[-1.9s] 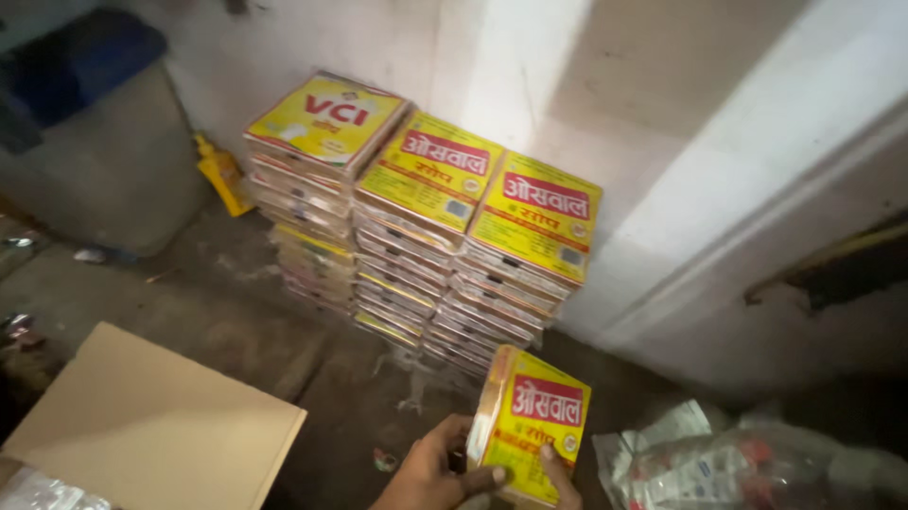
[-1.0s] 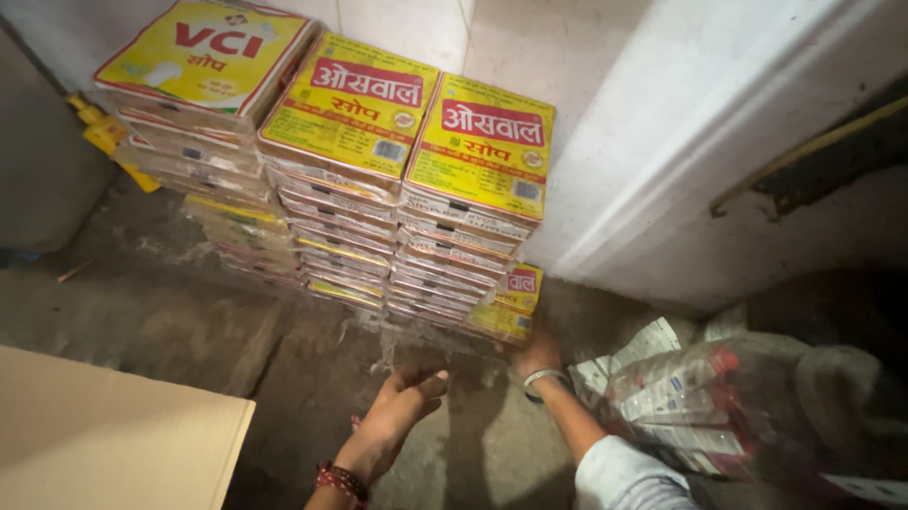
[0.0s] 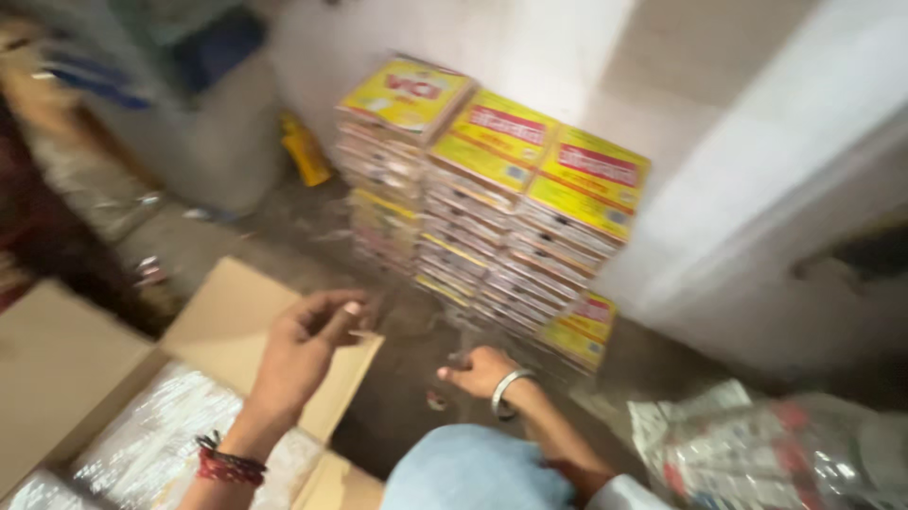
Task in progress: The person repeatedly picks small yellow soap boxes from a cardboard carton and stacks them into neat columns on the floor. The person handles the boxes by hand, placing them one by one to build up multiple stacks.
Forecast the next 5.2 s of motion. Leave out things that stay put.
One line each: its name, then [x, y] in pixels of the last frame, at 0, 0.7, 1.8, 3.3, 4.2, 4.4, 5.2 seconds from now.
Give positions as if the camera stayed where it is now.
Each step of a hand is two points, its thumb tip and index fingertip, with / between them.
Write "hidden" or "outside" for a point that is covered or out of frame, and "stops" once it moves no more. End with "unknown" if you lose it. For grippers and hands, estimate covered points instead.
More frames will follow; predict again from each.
yellow Oswal soap box: hidden hidden [105, 458] [247, 306] [583, 378] [596, 369] [585, 327]
left hand: [355, 304]/[366, 295] [126, 500]/[61, 455] outside/[49, 470] [154, 261]/[232, 242] [549, 386]/[559, 379] [590, 389]/[581, 372] [530, 388]/[529, 381]
right hand: [426, 373]/[446, 365] [169, 429]/[162, 402] [158, 432]/[142, 420] [306, 278]/[287, 303] [675, 366]/[608, 348] [650, 377]/[611, 355] [545, 371]/[613, 288]

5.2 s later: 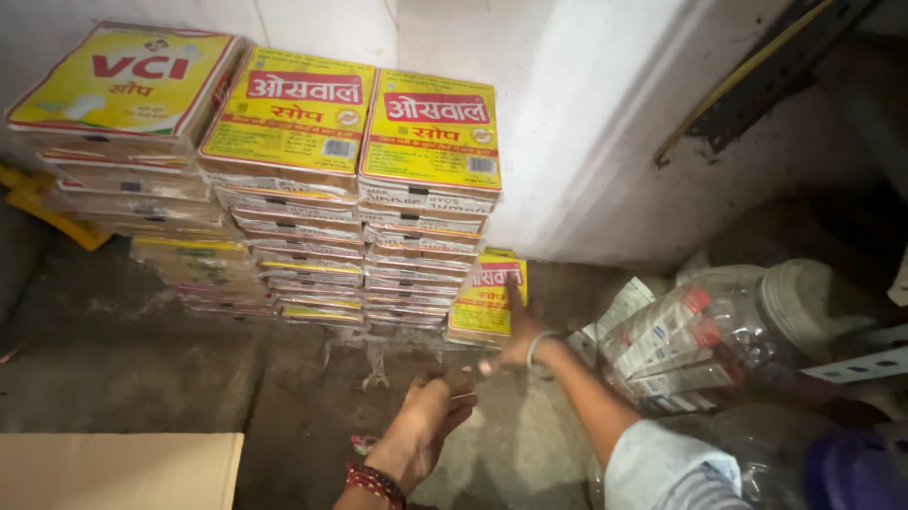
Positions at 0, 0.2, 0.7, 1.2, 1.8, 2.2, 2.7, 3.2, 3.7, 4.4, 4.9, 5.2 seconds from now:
yellow Oswal soap box: [488, 295] [486, 292] [488, 279] [493, 272] [475, 290] stops
left hand: [456, 382]/[453, 371] [450, 386]/[457, 380] [444, 375]/[460, 372] [426, 350]/[436, 349] outside outside outside outside outside outside outside outside
right hand: [464, 358]/[500, 240] [479, 347]/[502, 254] [486, 326]/[491, 240] [489, 322]/[501, 254] outside outside outside outside outside outside outside [56, 504]/[42, 498]

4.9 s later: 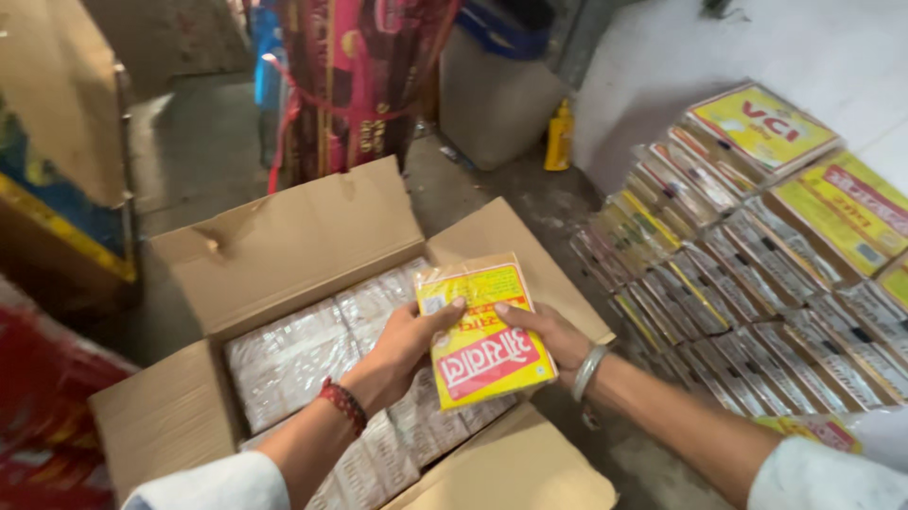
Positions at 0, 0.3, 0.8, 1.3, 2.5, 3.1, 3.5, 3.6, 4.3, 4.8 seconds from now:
yellow Oswal soap box: [482, 329] [541, 283] [616, 309] [733, 482] [851, 453] [849, 433] stops
left hand: [464, 302]/[463, 302] [489, 301]/[503, 303] [576, 258]/[579, 271] [704, 375]/[687, 384] [700, 441]/[687, 446] [532, 307]/[527, 297] [439, 321]/[416, 291] [436, 324]/[410, 280] [400, 491]/[399, 401] [403, 485]/[387, 371]
right hand: [498, 309]/[479, 312] [556, 291]/[534, 281] [683, 318]/[635, 301] outside/[723, 492] [847, 434]/[783, 426] [621, 312]/[621, 329] [481, 361]/[468, 338] [476, 356]/[458, 335] [450, 346]/[445, 330] [466, 361]/[455, 340]

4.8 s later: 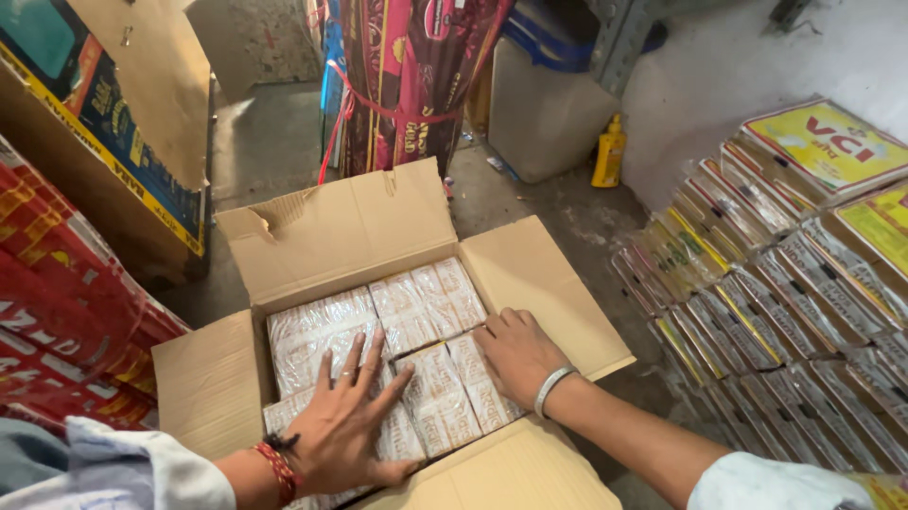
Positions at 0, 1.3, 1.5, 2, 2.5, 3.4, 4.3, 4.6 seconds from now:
yellow Oswal soap box: [490, 377] [433, 329] [454, 329] [538, 275] [742, 415] outside outside outside
left hand: [413, 470]/[411, 359] [366, 297]/[382, 304] [418, 322]/[423, 345] [518, 260]/[514, 270] [732, 380]/[717, 377] [793, 509]/outside [705, 328]/[720, 332] [561, 261]/[573, 261]
right hand: [491, 363]/[481, 340] [486, 317]/[479, 316] [502, 304]/[496, 296] [558, 293]/[550, 265] [701, 477]/[715, 446] outside [834, 492]/outside [629, 338]/[642, 332]

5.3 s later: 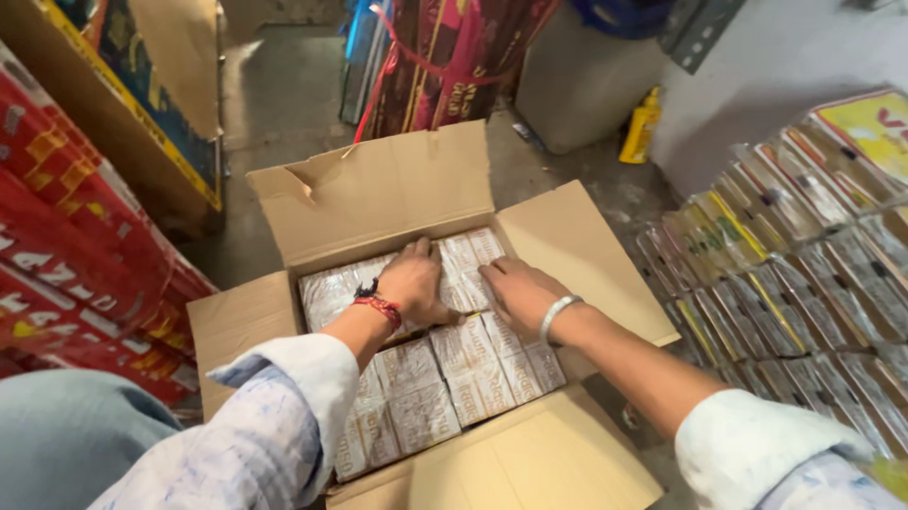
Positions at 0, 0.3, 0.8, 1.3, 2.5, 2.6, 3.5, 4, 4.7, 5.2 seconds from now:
yellow Oswal soap box: [457, 275] [461, 275] [467, 273] [482, 230] [684, 342] [700, 357] outside outside outside outside
left hand: [475, 327]/[437, 244] [463, 329]/[447, 223] [461, 329]/[449, 232] [447, 209]/[497, 233] [685, 305]/[691, 312] [701, 320]/[705, 328] outside/[847, 492] [827, 497]/[828, 494] [774, 430]/[779, 433] [712, 326]/[721, 329]
right hand: [490, 298]/[475, 267] [507, 304]/[474, 270] [493, 256]/[482, 215] [533, 211]/[511, 235] [722, 345]/[704, 326] [735, 371]/[721, 347] outside outside outside [762, 402]/[859, 411]

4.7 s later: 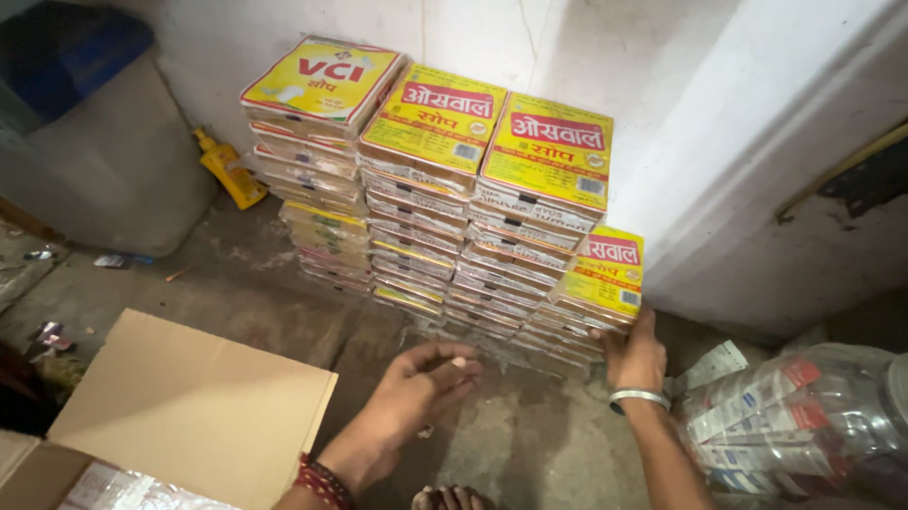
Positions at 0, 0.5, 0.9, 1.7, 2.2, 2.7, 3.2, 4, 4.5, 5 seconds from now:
yellow Oswal soap box: hidden hidden hidden outside outside outside outside [154, 476] [385, 353] [576, 375]
left hand: [459, 366]/[471, 357] [330, 347]/[348, 336] [113, 492]/[107, 492] outside outside outside outside outside/[116, 486] [324, 363]/[354, 330] [537, 407]/[534, 370]
right hand: [594, 323]/[637, 289] [437, 352]/[486, 295] outside/[137, 479] outside outside outside [99, 475]/outside [185, 403]/[158, 381] [493, 303]/[403, 297] [597, 337]/[545, 331]

